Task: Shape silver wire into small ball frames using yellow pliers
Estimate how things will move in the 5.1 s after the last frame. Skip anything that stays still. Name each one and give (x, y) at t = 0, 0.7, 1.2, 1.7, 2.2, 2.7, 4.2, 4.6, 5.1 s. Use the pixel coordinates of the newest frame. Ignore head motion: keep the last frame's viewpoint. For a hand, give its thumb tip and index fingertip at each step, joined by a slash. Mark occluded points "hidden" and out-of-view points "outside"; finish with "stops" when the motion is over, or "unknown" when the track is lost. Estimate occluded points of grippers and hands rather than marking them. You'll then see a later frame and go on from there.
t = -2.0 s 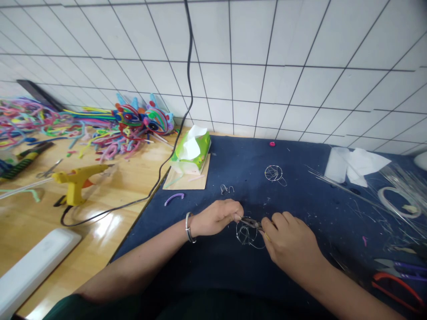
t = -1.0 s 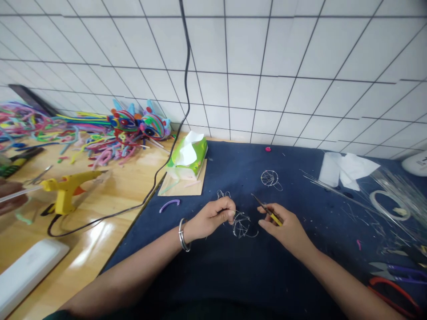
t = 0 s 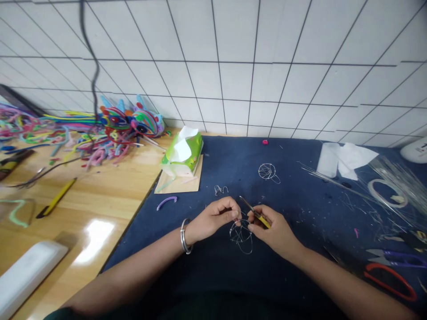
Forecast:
yellow-handled pliers: (256, 213) (259, 212) (258, 214) (262, 212) (270, 207) (269, 207) stops
silver wire ball frame: (240, 232) (245, 233) (245, 235) (249, 234) (259, 231) (255, 225) (258, 235) (257, 233) (255, 233)
left hand: (238, 212)/(239, 216) (238, 216)/(238, 218) (240, 215)/(239, 220) (245, 212)/(244, 216) (253, 207)/(254, 213) (247, 207)/(249, 212) (254, 220)/(254, 226) (252, 218)/(253, 221) (249, 218)/(255, 219)
right hand: (253, 226)/(250, 216) (254, 223)/(252, 215) (254, 225)/(252, 217) (259, 224)/(257, 217) (266, 218)/(264, 211) (264, 218)/(263, 210) (261, 220)/(258, 210) (263, 216)/(260, 212) (263, 214)/(257, 208)

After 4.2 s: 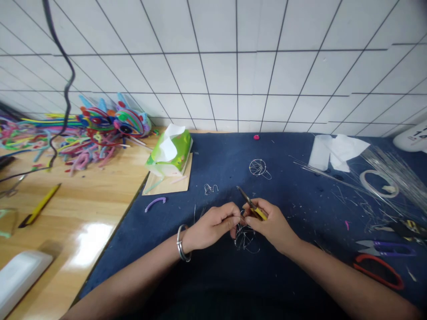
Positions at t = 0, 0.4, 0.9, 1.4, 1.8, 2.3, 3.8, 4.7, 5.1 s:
yellow-handled pliers: (253, 204) (254, 204) (254, 203) (255, 202) (253, 203) (254, 203) (248, 211) (245, 212) (248, 210)
silver wire ball frame: (244, 234) (244, 232) (241, 232) (242, 230) (242, 232) (242, 233) (236, 229) (235, 233) (231, 224)
left hand: (239, 219)/(241, 224) (238, 216)/(240, 219) (235, 216)/(242, 217) (236, 217)/(243, 216) (236, 221)/(247, 219) (239, 222)/(246, 221) (231, 212)/(235, 214) (229, 220)/(234, 225) (227, 207)/(231, 212)
right hand: (247, 218)/(245, 208) (250, 213)/(247, 210) (250, 212)/(245, 206) (252, 209)/(246, 205) (249, 210)/(245, 206) (249, 212)/(245, 207) (246, 223)/(244, 214) (243, 223)/(243, 218) (246, 219)/(243, 212)

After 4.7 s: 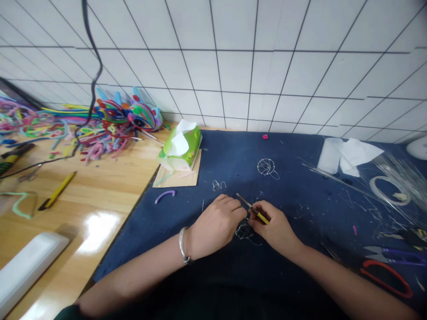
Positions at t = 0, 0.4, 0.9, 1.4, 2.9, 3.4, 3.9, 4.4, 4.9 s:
silver wire ball frame: (244, 229) (241, 220) (236, 221) (233, 221) (233, 217) stops
left hand: (239, 216)/(244, 221) (238, 204)/(242, 209) (235, 200)/(239, 205) (235, 205)/(243, 205) (234, 202)/(241, 203) (233, 203)/(241, 205) (234, 203)/(240, 205) (234, 199)/(238, 203) (233, 196)/(236, 200)
right hand: (253, 220)/(253, 215) (255, 216)/(252, 210) (263, 218)/(259, 210) (264, 217)/(261, 212) (265, 214)/(262, 208) (264, 216)/(261, 211) (263, 217)/(259, 212) (262, 216)/(259, 212) (262, 215)/(260, 208)

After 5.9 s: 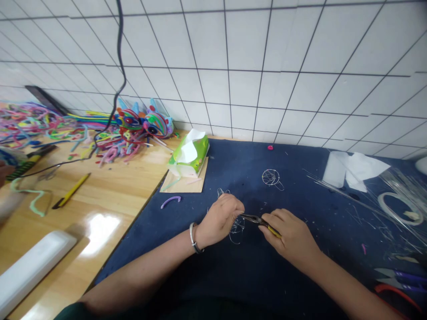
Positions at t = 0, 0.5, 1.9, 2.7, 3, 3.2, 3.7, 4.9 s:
yellow-handled pliers: (262, 222) (264, 220) (261, 227) (255, 205) (243, 190) (240, 190) (247, 193) (263, 211)
silver wire ball frame: (236, 226) (238, 224) (239, 227) (205, 212) (210, 212) (210, 211) (214, 212) (238, 221)
small bent wire piece: (227, 192) (227, 192) (227, 192) (227, 192) (227, 192) (226, 193) (231, 192) (245, 206)
left hand: (240, 211)/(242, 215) (239, 208)/(241, 213) (240, 214)/(241, 218) (215, 190)/(214, 196) (215, 192)/(217, 195) (214, 192)/(215, 194) (215, 194)/(217, 196) (235, 202)/(238, 204)
right hand: (265, 227)/(261, 220) (266, 226)/(264, 221) (263, 231)/(262, 233) (256, 211)/(259, 207) (241, 194)/(249, 193) (239, 192)/(247, 192) (246, 197)/(253, 197) (264, 217)/(267, 213)

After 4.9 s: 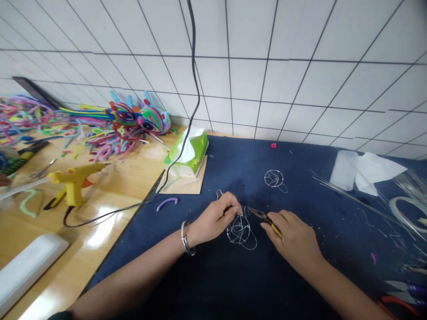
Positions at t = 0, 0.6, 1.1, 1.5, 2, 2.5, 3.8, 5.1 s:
silver wire ball frame: (238, 229) (237, 235) (238, 233) (240, 243) (241, 251) (243, 247) (240, 242) (244, 244)
left hand: (235, 208)/(239, 211) (239, 211)/(241, 215) (238, 212)/(245, 212) (242, 223)/(245, 222) (238, 236)/(245, 239) (243, 232)/(244, 232) (244, 229)/(249, 231) (238, 229)/(241, 235)

